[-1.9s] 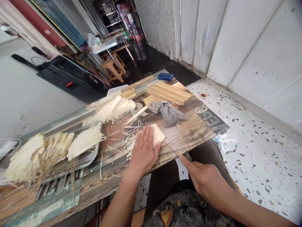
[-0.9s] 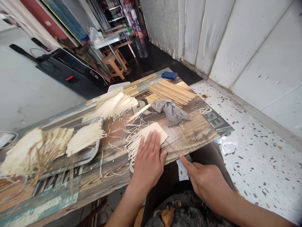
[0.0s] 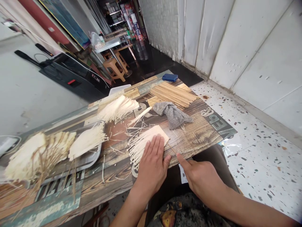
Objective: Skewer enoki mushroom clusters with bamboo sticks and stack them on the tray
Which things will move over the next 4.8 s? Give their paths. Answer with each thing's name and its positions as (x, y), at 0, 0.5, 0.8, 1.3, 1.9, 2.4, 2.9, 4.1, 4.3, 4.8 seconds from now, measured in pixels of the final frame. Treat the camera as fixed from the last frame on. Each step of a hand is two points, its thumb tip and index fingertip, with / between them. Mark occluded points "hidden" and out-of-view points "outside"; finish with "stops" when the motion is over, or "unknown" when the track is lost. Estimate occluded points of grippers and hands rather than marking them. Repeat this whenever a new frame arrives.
bamboo skewer: (171, 149) (171, 148) (169, 145) (171, 146) (169, 145) (168, 145) (169, 146) (167, 143) (167, 143) (171, 149)
left hand: (169, 155)/(164, 138) (169, 156)/(165, 138) (169, 155)/(165, 138) (169, 156)/(165, 138) (168, 155)/(165, 139) (167, 148)/(158, 131) unknown
right hand: (191, 170)/(177, 155) (188, 166)/(176, 153) (183, 162)/(173, 149) (188, 166)/(175, 150) (181, 161)/(171, 147) (183, 162)/(172, 147) (185, 166)/(173, 151) (177, 158)/(168, 144) (179, 159)/(169, 145) (186, 168)/(174, 154)

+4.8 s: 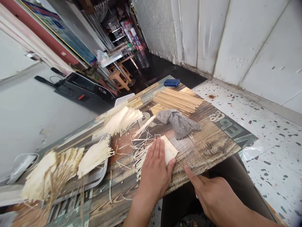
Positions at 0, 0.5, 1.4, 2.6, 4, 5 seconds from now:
enoki mushroom cluster: (156, 153) (155, 153) (155, 153) (164, 151) (165, 151) (163, 152)
bamboo skewer: (179, 162) (177, 161) (174, 154) (171, 171) (178, 176) (174, 173)
left hand: (173, 159)/(163, 141) (172, 158)/(164, 140) (172, 159)/(163, 141) (166, 191)/(162, 169) (174, 193)/(172, 171) (168, 193)/(157, 171)
right hand: (200, 186)/(183, 167) (196, 185)/(182, 166) (185, 170)/(175, 157) (191, 186)/(175, 173) (211, 194)/(185, 182) (204, 187)/(179, 175)

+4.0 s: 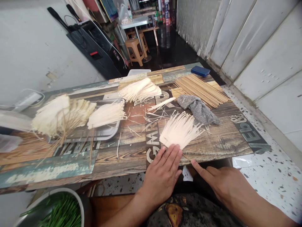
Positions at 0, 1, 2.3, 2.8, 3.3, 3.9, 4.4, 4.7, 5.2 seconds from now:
enoki mushroom cluster: (180, 132) (179, 132) (178, 132) (177, 131) (176, 130) (175, 129) stops
bamboo skewer: (186, 157) (182, 153) hidden (181, 150) (182, 145) (180, 143) stops
left hand: (179, 169)/(183, 151) (174, 167)/(170, 146) (165, 159)/(166, 141) (165, 159)/(166, 141) (165, 159)/(166, 142) (165, 159)/(166, 142) (164, 159)/(167, 142) (164, 159)/(167, 142) (165, 159)/(163, 139)
right hand: (214, 180)/(194, 163) (207, 173)/(189, 156) unknown

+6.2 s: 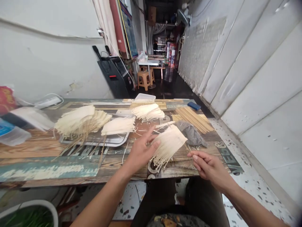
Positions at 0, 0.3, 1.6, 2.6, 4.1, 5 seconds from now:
enoki mushroom cluster: (168, 144) (174, 156) (176, 161) (170, 150) (120, 125) (121, 125)
bamboo skewer: (188, 148) (188, 160) (190, 165) (195, 163) (99, 141) (107, 145)
left hand: (159, 140)/(154, 126) (168, 147)/(173, 141) (178, 154)/(179, 145) (170, 155)/(163, 135) (100, 176)/(77, 166) (160, 143)/(163, 142)
right hand: (192, 155)/(186, 156) (195, 172)/(188, 162) (200, 183)/(190, 167) (201, 171)/(189, 160) (105, 144)/(107, 136) unknown

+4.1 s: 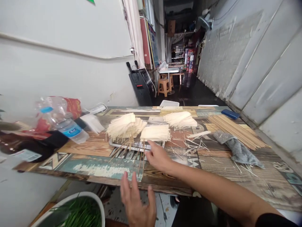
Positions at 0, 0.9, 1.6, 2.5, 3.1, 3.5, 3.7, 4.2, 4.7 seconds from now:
bamboo skewer: (144, 149) (152, 153) stops
enoki mushroom cluster: hidden hidden (180, 115) (193, 135) (215, 168) (213, 170) (218, 165) (226, 166) (214, 164)
bamboo skewer: hidden hidden hidden hidden (246, 151) (256, 192) (249, 201) (256, 198) (245, 196)
left hand: (147, 184)/(134, 173) (203, 158)/(207, 157) (191, 117)/(184, 113) unknown

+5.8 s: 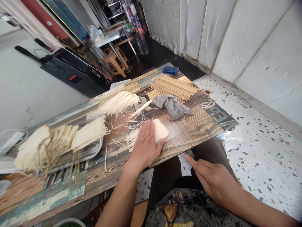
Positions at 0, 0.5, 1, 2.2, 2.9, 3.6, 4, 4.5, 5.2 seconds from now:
bamboo skewer: (176, 147) (176, 148) (175, 148) (174, 148) (171, 145) (173, 147) (173, 147) (170, 146) (169, 145)
right hand: (197, 169)/(185, 156) (196, 170)/(184, 157) (194, 168)/(183, 156) (192, 166)/(181, 155) (188, 163)/(177, 152) (193, 168)/(181, 155) (192, 168)/(180, 155) (187, 167)/(176, 151) (187, 168)/(175, 152)

